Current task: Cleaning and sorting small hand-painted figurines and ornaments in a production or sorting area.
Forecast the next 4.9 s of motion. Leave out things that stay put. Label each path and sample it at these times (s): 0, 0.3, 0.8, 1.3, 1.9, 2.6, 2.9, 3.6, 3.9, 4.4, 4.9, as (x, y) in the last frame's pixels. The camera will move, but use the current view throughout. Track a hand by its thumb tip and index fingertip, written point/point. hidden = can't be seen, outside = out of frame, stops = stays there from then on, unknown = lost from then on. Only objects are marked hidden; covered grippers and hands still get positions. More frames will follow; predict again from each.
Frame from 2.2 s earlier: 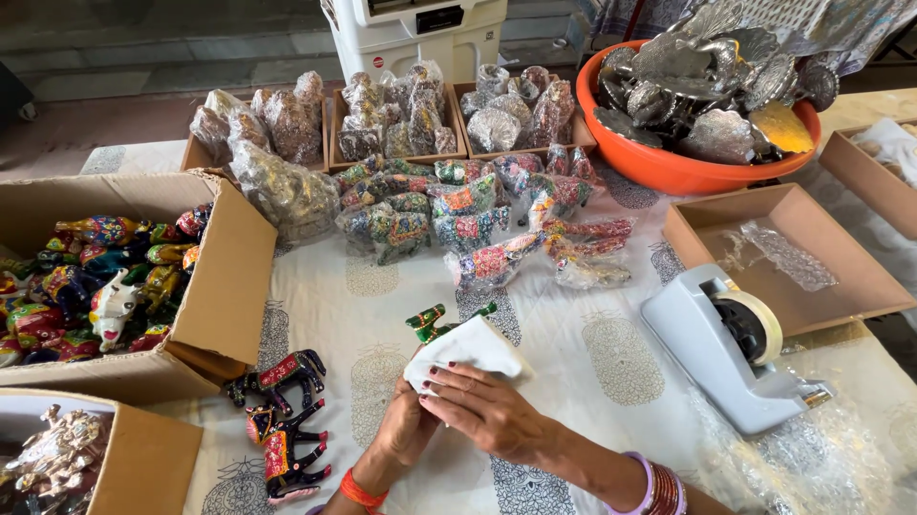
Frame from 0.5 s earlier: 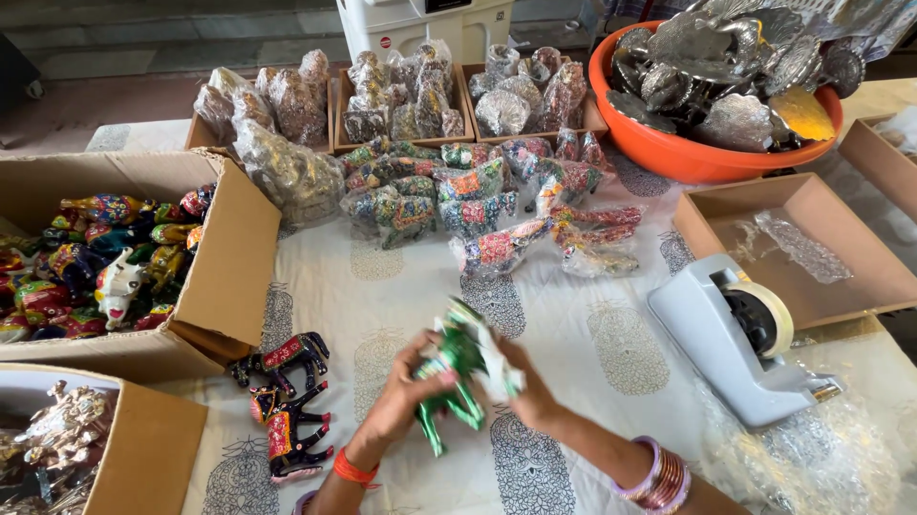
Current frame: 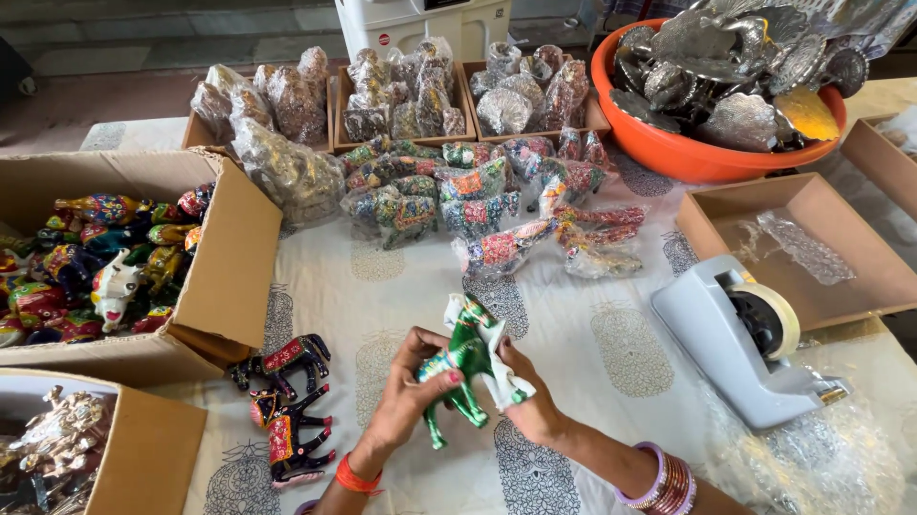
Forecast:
green painted camel figurine: (463, 358) (487, 378) (472, 361) (447, 344) (420, 329) (420, 346) (444, 376) (435, 360) (412, 343) (422, 330) (426, 337)
white wiping cloth: (497, 360) (487, 350) (499, 357) (488, 362) (476, 365) (448, 361) (462, 363) (457, 368) (444, 377) (474, 342) (472, 361)
left hand: (464, 378)/(453, 350) (474, 387)/(465, 367) (465, 368)/(453, 351) (448, 354)/(433, 336) (410, 336)/(407, 328) (401, 333)/(430, 324) (434, 345)/(460, 341) (422, 342)/(446, 336) (393, 333)/(421, 324) (436, 346)/(432, 322) (437, 351)/(436, 333)
right hand: (511, 355)/(478, 336) (517, 328)/(477, 321) (507, 335)/(477, 336) (496, 342)/(470, 322) (490, 358)/(463, 331) (463, 392)/(441, 346) (483, 370)/(455, 344) (474, 381)/(444, 356) (471, 388)/(440, 368) (485, 371)/(463, 340) (475, 375)/(455, 338)

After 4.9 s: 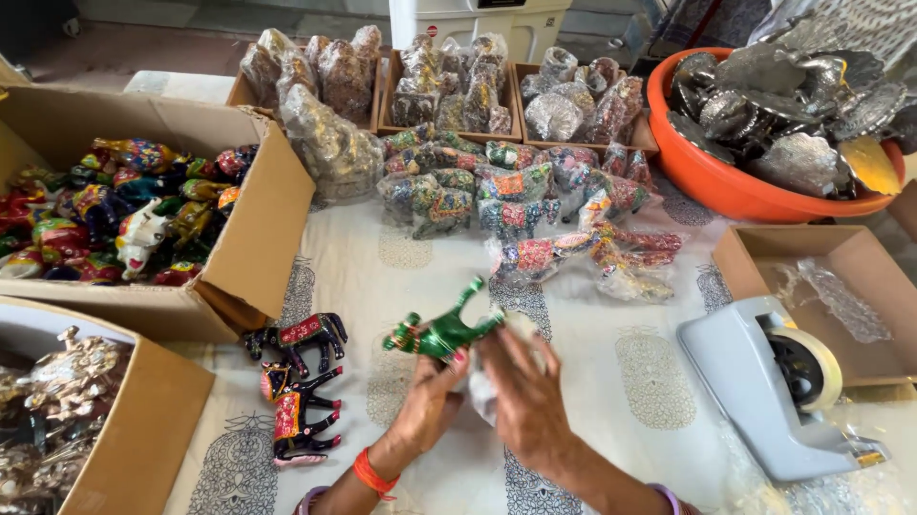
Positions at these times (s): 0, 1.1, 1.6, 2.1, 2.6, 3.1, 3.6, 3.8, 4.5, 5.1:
green painted camel figurine: (446, 335) (453, 357) (433, 345) (431, 343) (430, 340) (441, 346) (449, 336) (483, 358) (469, 332) (451, 322)
white wiping cloth: (493, 366) (502, 360) (489, 346) (468, 374) (453, 409) (474, 381) (523, 350) (539, 338) (501, 357) (485, 346)
left hand: (457, 351)/(455, 332) (479, 377)/(447, 340) (462, 359)/(427, 331) (459, 360)/(416, 329) (449, 351)/(409, 322) (469, 363)/(432, 335) (461, 357)/(440, 324) (480, 371)/(471, 328) (455, 347)/(459, 319) (431, 325)/(444, 292)
right hand: (493, 381)/(479, 340) (499, 376)/(493, 336) (505, 393)/(495, 339) (489, 408)/(486, 355) (481, 417)/(468, 358) (482, 396)/(503, 325) (547, 325)/(540, 302) (564, 328)/(556, 314) (489, 395)/(497, 335) (497, 386)/(471, 357)

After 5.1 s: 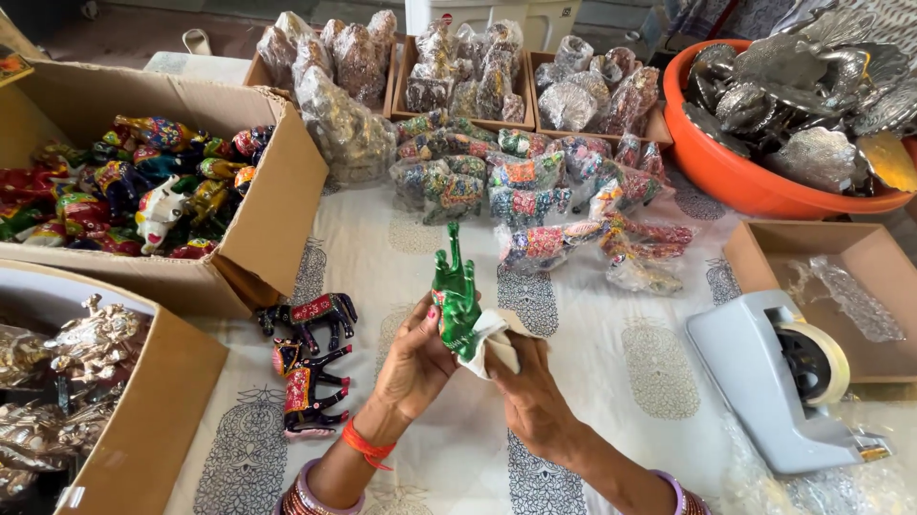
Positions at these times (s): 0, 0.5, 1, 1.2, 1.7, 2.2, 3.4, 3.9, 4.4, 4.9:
green painted camel figurine: (457, 310) (467, 318) (465, 332) (447, 322) (442, 320) (447, 320) (463, 340) (462, 346) (463, 346) (475, 346)
white wiping cloth: (490, 335) (507, 336) (486, 350) (481, 355) (484, 347) (488, 344) (494, 334) stops
left hand: (438, 312)/(452, 280) (454, 324)/(454, 275) (450, 324)/(455, 287) (426, 313)/(434, 285) (420, 311)/(431, 282) (424, 310)/(442, 286) (449, 329)/(470, 297) (450, 328)/(486, 302) (459, 327)/(484, 296) (467, 333)/(480, 295)
right hand: (501, 376)/(476, 345) (504, 379)/(476, 348) (485, 395)/(477, 366) (483, 396)/(460, 364) (489, 390)/(453, 360) (489, 385)/(452, 360) (506, 373)/(477, 342) (504, 378)/(475, 348) (512, 376)/(488, 333) (508, 380)/(501, 335)

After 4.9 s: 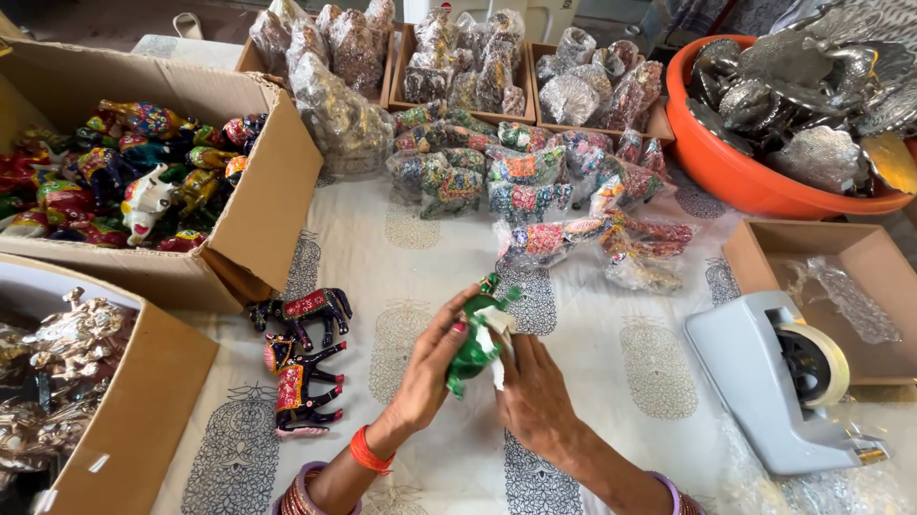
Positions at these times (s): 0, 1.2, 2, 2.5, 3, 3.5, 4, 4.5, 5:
green painted camel figurine: (474, 340) (467, 345) (463, 337) (460, 329) (480, 350) (478, 351) (460, 338) (480, 343) (521, 360)
white wiping cloth: (496, 333) (499, 337) (502, 334) (515, 320) (522, 311) (520, 319) (515, 310) (541, 313) (554, 311)
left hand: (466, 328)/(479, 289) (469, 335)/(478, 294) (469, 338)/(481, 302) (448, 325)/(467, 304) (481, 348)/(493, 317) (476, 349)/(493, 321) (448, 326)/(465, 314) (476, 343)/(480, 298) (504, 383)/(518, 327)
right hand: (505, 375)/(499, 329) (506, 376)/(506, 311) (513, 366)/(512, 298) (524, 353)/(509, 296) (538, 348)/(521, 297) (531, 362)/(506, 301) (524, 348)/(511, 301) (532, 346)/(539, 307) (559, 350)/(520, 354)

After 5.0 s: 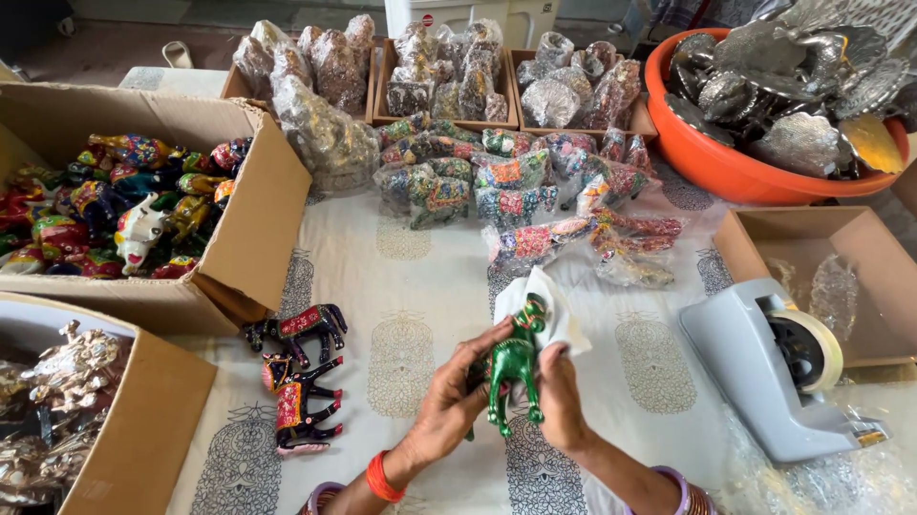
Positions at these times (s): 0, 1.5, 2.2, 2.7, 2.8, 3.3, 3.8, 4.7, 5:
green painted camel figurine: (512, 362) (495, 349) (504, 351) (518, 365) (527, 379) (527, 376) (517, 364) (513, 363) (478, 343)
white wiping cloth: (543, 310) (532, 340) (534, 327) (534, 302) (536, 299) (529, 300) (538, 302) (541, 314) (513, 335)
left hand: (496, 386)/(506, 329) (487, 382)/(501, 323) (492, 379)/(497, 322) (499, 388)/(507, 331) (508, 403)/(527, 347) (510, 400)/(524, 346) (501, 387)/(513, 330) (504, 382)/(510, 326) (483, 357)/(482, 304)
right hand: (551, 350)/(513, 356) (570, 366)/(512, 376) (563, 354)/(517, 351) (575, 345)/(513, 360) (589, 336)/(517, 336) (580, 340)/(518, 348) (575, 344)/(515, 331) (557, 351)/(508, 346) (517, 382)/(502, 337)

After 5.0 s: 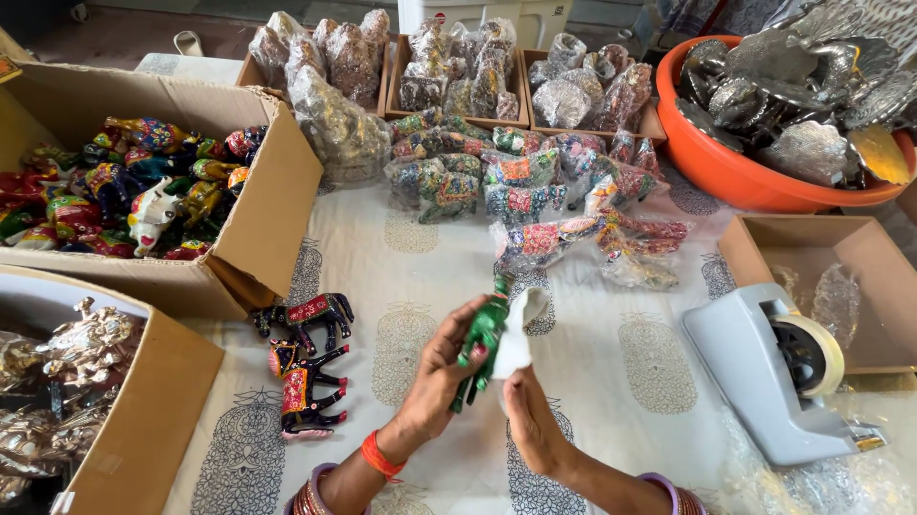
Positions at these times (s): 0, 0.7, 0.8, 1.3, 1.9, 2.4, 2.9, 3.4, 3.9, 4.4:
green painted camel figurine: (483, 338) (499, 352) (467, 328) (466, 325) (459, 318) (458, 317) (464, 320) (467, 322) (459, 323) (481, 346)
white wiping cloth: (517, 332) (546, 310) (508, 340) (508, 348) (504, 343) (500, 343) (500, 347) (505, 350) (493, 356) (518, 341)
left hand: (487, 352)/(488, 300) (492, 359)/(491, 313) (473, 342)/(470, 297) (467, 335)/(466, 290) (460, 326)/(457, 283) (455, 320)/(450, 281) (454, 320)/(451, 287) (460, 324)/(458, 292) (459, 327)/(454, 298) (485, 345)/(482, 311)
right hand: (521, 378)/(506, 334) (521, 377)/(524, 344) (508, 379)/(508, 340) (514, 386)/(502, 362) (511, 372)/(491, 377) (512, 376)/(494, 361) (498, 384)/(497, 347) (508, 366)/(497, 347) (498, 370)/(489, 337) (520, 356)/(511, 330)

